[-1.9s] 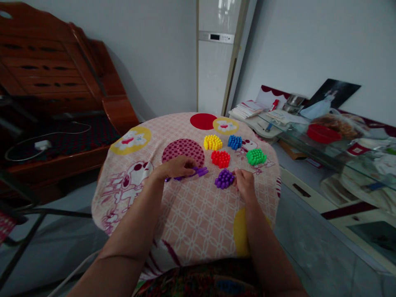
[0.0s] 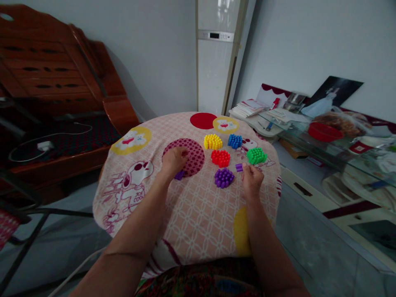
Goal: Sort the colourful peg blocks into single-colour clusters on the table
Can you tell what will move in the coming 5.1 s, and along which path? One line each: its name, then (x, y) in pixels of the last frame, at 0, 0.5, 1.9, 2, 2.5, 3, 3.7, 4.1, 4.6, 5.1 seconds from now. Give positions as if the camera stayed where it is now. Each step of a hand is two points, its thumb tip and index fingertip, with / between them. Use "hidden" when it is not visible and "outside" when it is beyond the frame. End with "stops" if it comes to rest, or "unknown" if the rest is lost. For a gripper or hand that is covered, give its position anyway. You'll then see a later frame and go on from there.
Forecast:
purple peg block: (179, 176) (179, 176) (199, 165) (207, 165) (215, 172) (215, 172) hidden hidden hidden hidden
purple peg block: (164, 177) (164, 177) (164, 177) (164, 177) (164, 177) (165, 179) (189, 176) (207, 174) (207, 176) hidden
left hand: (189, 158)/(189, 157) (197, 163)/(197, 162) (198, 170)/(200, 165) (206, 170)/(208, 165) (203, 169)/(211, 162) (167, 178)/(166, 173) (210, 166)/(207, 168) (210, 169)/(208, 170) (206, 184)/(212, 174) (207, 186)/(214, 172)
right hand: (245, 164)/(245, 176) (244, 164)/(244, 175) (244, 164)/(244, 176) (244, 164)/(244, 176) (245, 164)/(244, 176) (245, 164)/(244, 176) (245, 164)/(245, 176) (245, 164)/(245, 176) (236, 160)/(237, 168) (217, 164)/(217, 166)

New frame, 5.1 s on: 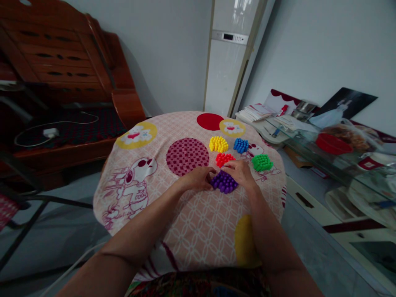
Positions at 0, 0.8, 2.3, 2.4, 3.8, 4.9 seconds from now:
cluster of purple blocks: (225, 182) (225, 182) (221, 176) (216, 169) hidden hidden
cluster of green blocks: (262, 163) (262, 163) hidden (249, 161) hidden hidden
cluster of yellow blocks: (218, 144) (218, 144) (218, 144) (218, 144) (210, 143) hidden
cluster of blue blocks: (241, 145) (241, 145) (241, 145) (241, 145) (221, 146) hidden
left hand: (210, 189)/(218, 175) (211, 189)/(221, 173) (232, 192)/(238, 187) (225, 181)/(230, 176) (199, 179)/(213, 155) (223, 172)/(227, 161)

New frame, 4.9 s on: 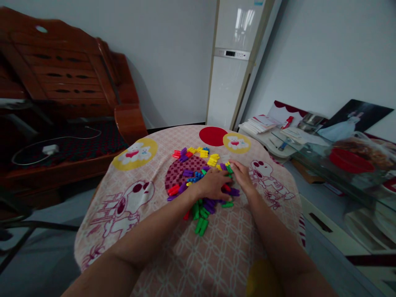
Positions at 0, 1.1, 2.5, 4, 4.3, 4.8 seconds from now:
yellow peg block: hidden hidden (218, 169) (219, 169) (218, 169) (223, 155)
left hand: (229, 197)/(233, 183) (180, 160)/(180, 157) (204, 215)/(212, 199) (200, 158)/(201, 156) (200, 161)/(202, 159) (201, 162)/(202, 160)
right hand: (231, 164)/(227, 162) (206, 159)/(205, 154) (230, 163)/(229, 165) (221, 168)/(219, 166) (219, 168)/(217, 164) (223, 160)/(221, 152)

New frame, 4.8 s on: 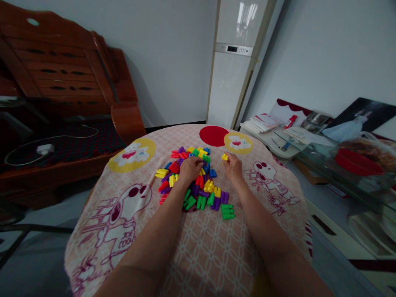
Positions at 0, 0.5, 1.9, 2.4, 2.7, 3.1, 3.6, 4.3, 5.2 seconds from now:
yellow peg block: hidden hidden (239, 194) (219, 166) (219, 164) (234, 155) (228, 158) stops
yellow peg block: hidden hidden hidden hidden hidden (210, 184) (210, 184) hidden (237, 159)
left hand: (201, 163)/(202, 161) (201, 163)/(203, 162) (231, 181)/(234, 178) (217, 167)/(218, 162) (215, 166)/(216, 160) (213, 168)/(215, 166) (208, 176)/(215, 176) (212, 175)/(213, 174) (180, 172)/(180, 166)
right hand: (224, 162)/(222, 153) (216, 171)/(215, 170) (234, 169)/(237, 174) (223, 164)/(225, 170) (220, 167)/(223, 171) (235, 158)/(233, 159) (229, 162)/(228, 163) (228, 162)/(227, 167) (238, 158)/(238, 158)

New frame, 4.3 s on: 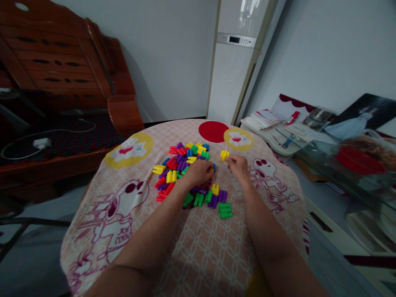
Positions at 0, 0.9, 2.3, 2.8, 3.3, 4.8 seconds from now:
yellow peg block: (171, 177) (171, 177) (171, 177) (171, 174) (168, 176) (218, 162)
left hand: (210, 172)/(211, 171) (177, 168)/(178, 162) (174, 173)/(176, 166) (175, 169)/(179, 170) (175, 171)/(175, 172) (217, 154)/(221, 157)
right hand: (227, 159)/(226, 164) (237, 155)/(238, 155) (233, 161)/(232, 155) stops

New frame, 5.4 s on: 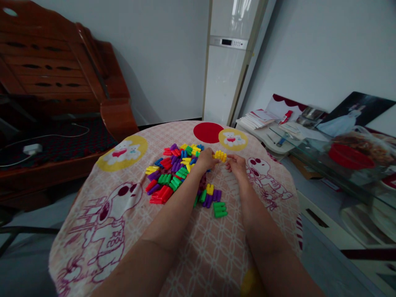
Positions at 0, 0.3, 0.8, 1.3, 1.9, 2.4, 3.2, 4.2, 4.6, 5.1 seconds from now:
yellow peg block: (152, 170) (152, 170) (152, 170) (153, 168) (154, 165) (216, 161) (219, 160) (218, 162) hidden hidden
yellow peg block: hidden hidden hidden hidden hidden hidden hidden hidden (214, 151) (222, 156)
left hand: (219, 161)/(213, 154) (217, 159)/(213, 156) (216, 161)/(214, 155) (173, 150)/(169, 145) (155, 162)/(155, 160) (213, 160)/(218, 157) (217, 164)/(214, 153) (193, 153)/(195, 150) (209, 154)/(212, 151) (219, 158)/(218, 156)

